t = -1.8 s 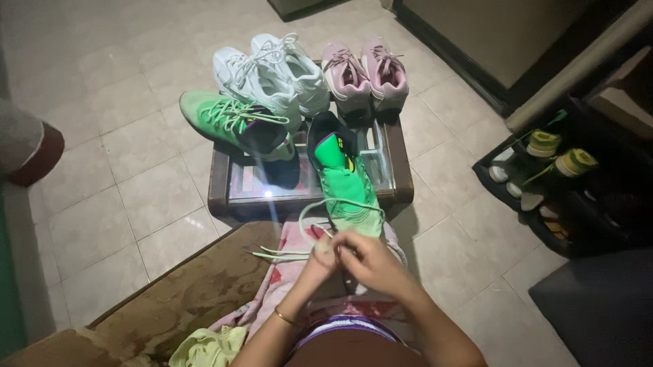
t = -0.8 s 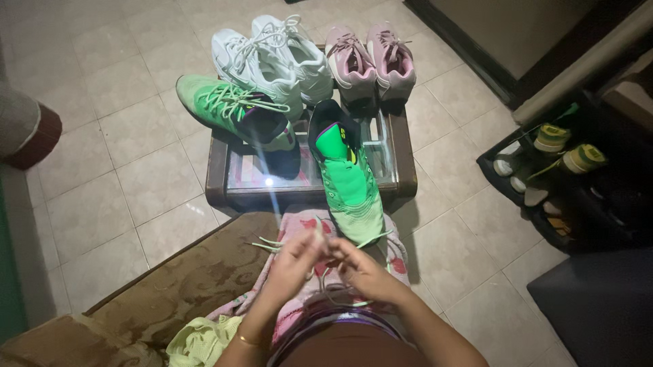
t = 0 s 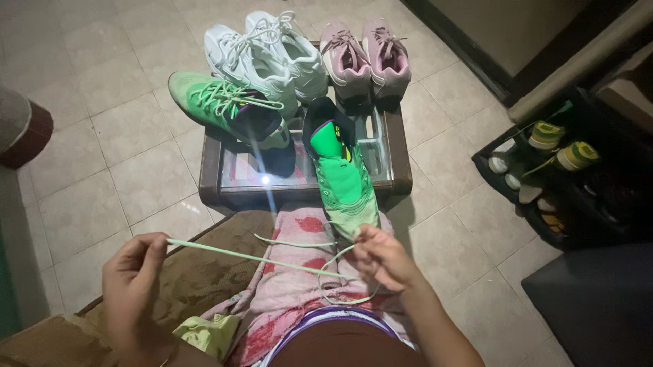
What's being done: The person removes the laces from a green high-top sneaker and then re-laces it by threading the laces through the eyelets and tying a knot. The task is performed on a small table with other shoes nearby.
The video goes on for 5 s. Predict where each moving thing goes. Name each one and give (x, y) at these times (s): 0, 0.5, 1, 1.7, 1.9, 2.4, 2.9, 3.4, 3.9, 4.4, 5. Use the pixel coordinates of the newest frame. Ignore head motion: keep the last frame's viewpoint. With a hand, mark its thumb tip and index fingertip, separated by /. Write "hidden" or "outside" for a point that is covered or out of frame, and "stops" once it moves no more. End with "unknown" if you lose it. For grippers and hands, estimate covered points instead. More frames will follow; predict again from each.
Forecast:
light green shoelace: (316, 269) (317, 256) (337, 258) (336, 257) (333, 258) (333, 258) (333, 258) (333, 258) (333, 258) (334, 255) (333, 252)
left hand: (161, 240)/(167, 236) (299, 228)/(301, 222) (324, 239)/(325, 235) (348, 131)/(326, 117) (347, 146)/(320, 112) (338, 131)/(325, 118) (346, 130)/(324, 119) (344, 122)/(338, 116) (347, 120)/(339, 107) (332, 186)/(325, 171) (338, 201)/(341, 189)
right hand: (362, 243)/(358, 239) (333, 248)/(335, 218) (362, 239)/(356, 233) (368, 208)/(359, 196) (354, 191)/(381, 163) (343, 211)/(380, 188) (342, 212)/(381, 193) (339, 212)/(373, 203) (336, 215)/(359, 206) (376, 204)/(370, 186) (356, 197)/(358, 191)

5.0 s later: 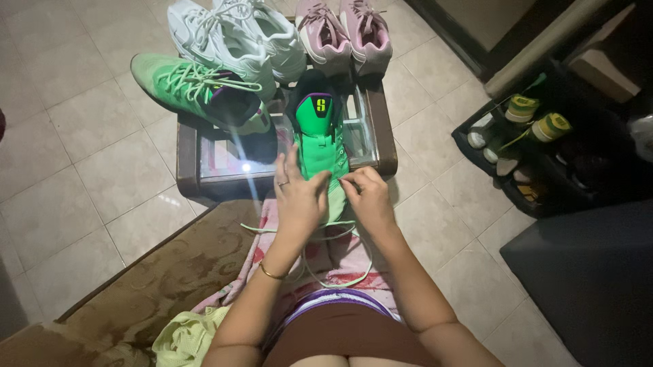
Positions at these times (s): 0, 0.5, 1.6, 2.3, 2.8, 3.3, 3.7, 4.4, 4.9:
left hand: (325, 187)/(327, 175) (326, 186)/(330, 175) (321, 178)/(329, 176) (318, 174)/(323, 171) (319, 175)/(324, 176) (321, 172)/(323, 169) (275, 162)/(277, 157) (210, 173)/(210, 173) (307, 186)/(299, 170)
right hand: (343, 182)/(345, 176) (338, 181)/(340, 178) (343, 184)/(345, 180) (339, 180)/(343, 157) (335, 184)/(332, 159) (339, 177)/(338, 160) (338, 173)/(337, 158) (330, 178)/(330, 156) (355, 196)/(348, 194)

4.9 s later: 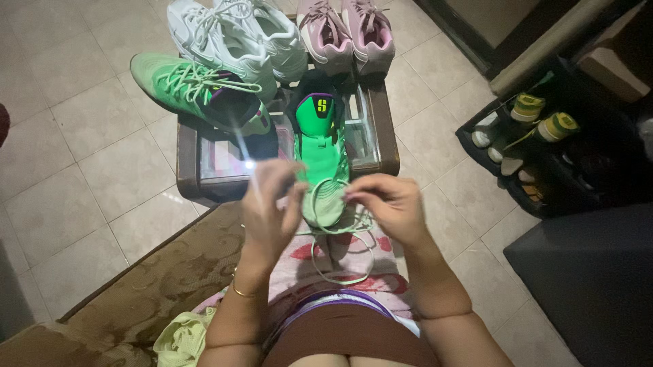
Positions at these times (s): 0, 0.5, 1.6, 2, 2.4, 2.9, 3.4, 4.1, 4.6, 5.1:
left hand: (308, 182)/(299, 167) (311, 170)/(289, 178) (296, 168)/(291, 172) (295, 169)/(290, 172) (296, 170)/(290, 174) (302, 189)/(290, 176) (299, 189)/(292, 176) (300, 190)/(291, 176) (302, 190)/(294, 178) (303, 187)/(298, 178)
right hand: (356, 192)/(350, 190) (369, 186)/(365, 179) (313, 173)/(309, 167) (317, 176)/(303, 168) (309, 176)/(304, 171) (317, 178)/(308, 173) (313, 175)/(308, 171) (310, 177)/(309, 172) (318, 176)/(312, 174) (312, 177)/(311, 172)

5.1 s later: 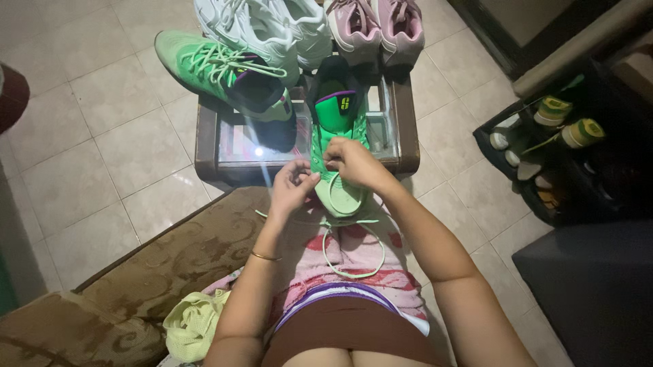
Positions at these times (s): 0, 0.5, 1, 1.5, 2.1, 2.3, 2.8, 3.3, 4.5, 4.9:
left hand: (317, 175)/(313, 167) (316, 175)/(310, 166) (317, 174)/(313, 165) (317, 177)/(313, 167) (317, 179)/(313, 170) (317, 178)/(312, 169) (316, 153)/(308, 162) (314, 142)/(308, 154) (324, 173)/(313, 158) (321, 175)/(310, 160)
right hand: (328, 166)/(327, 161) (329, 168)/(326, 161) (331, 166)/(329, 163) (333, 169)/(330, 165) (333, 168)/(327, 165) (338, 166)/(328, 162) (342, 164)/(327, 158) (334, 160)/(324, 154) (328, 158)/(326, 154) (326, 163)/(321, 156)

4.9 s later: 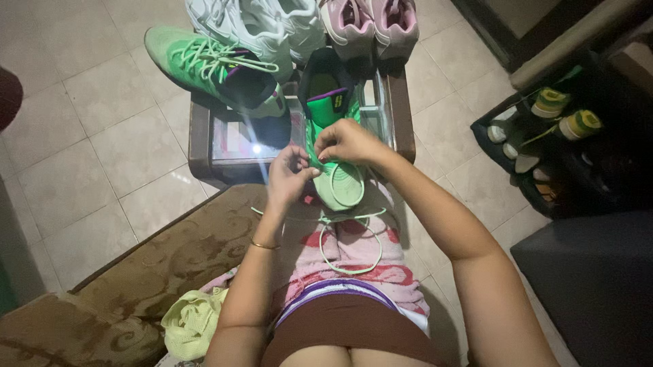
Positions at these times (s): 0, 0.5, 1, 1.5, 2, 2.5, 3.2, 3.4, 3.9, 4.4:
left hand: (319, 172)/(308, 157) (314, 172)/(311, 165) (325, 170)/(317, 165) (279, 175)/(276, 176) (183, 174)/(191, 180) (270, 169)/(272, 175) (238, 165)/(242, 184) (281, 158)/(277, 162) (312, 167)/(305, 176) (235, 167)/(233, 187)
right hand: (323, 160)/(319, 153) (325, 163)/(318, 140) (325, 154)/(320, 132) (339, 146)/(319, 130) (330, 175)/(347, 132) (328, 181)/(357, 127) (330, 162)/(339, 133) (344, 139)/(344, 126) (308, 142)/(324, 135) (308, 143)/(320, 138)

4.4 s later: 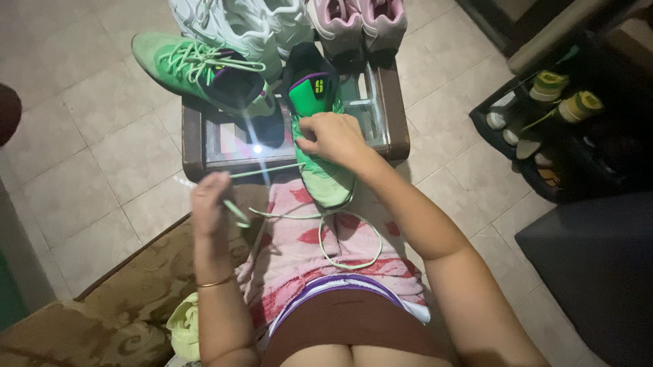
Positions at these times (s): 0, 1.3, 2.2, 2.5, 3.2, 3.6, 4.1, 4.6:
light green shoelace: (322, 213) (317, 217) (302, 210) (306, 200) (304, 225) (305, 260) (303, 239) (299, 233)
left hand: (226, 172)/(226, 192) (225, 198)/(208, 195) (268, 204)/(264, 200) (304, 202)/(300, 196) (262, 200)/(277, 211) (27, 334)/(50, 336) (239, 198)/(250, 187) (262, 201)/(300, 177)
right hand: (299, 144)/(311, 138) (298, 144)/(314, 139) (355, 145)/(352, 150) (323, 210)/(320, 195) (315, 236)/(316, 232) (353, 242)/(350, 233) (362, 172)/(358, 156) (306, 217)/(298, 205)

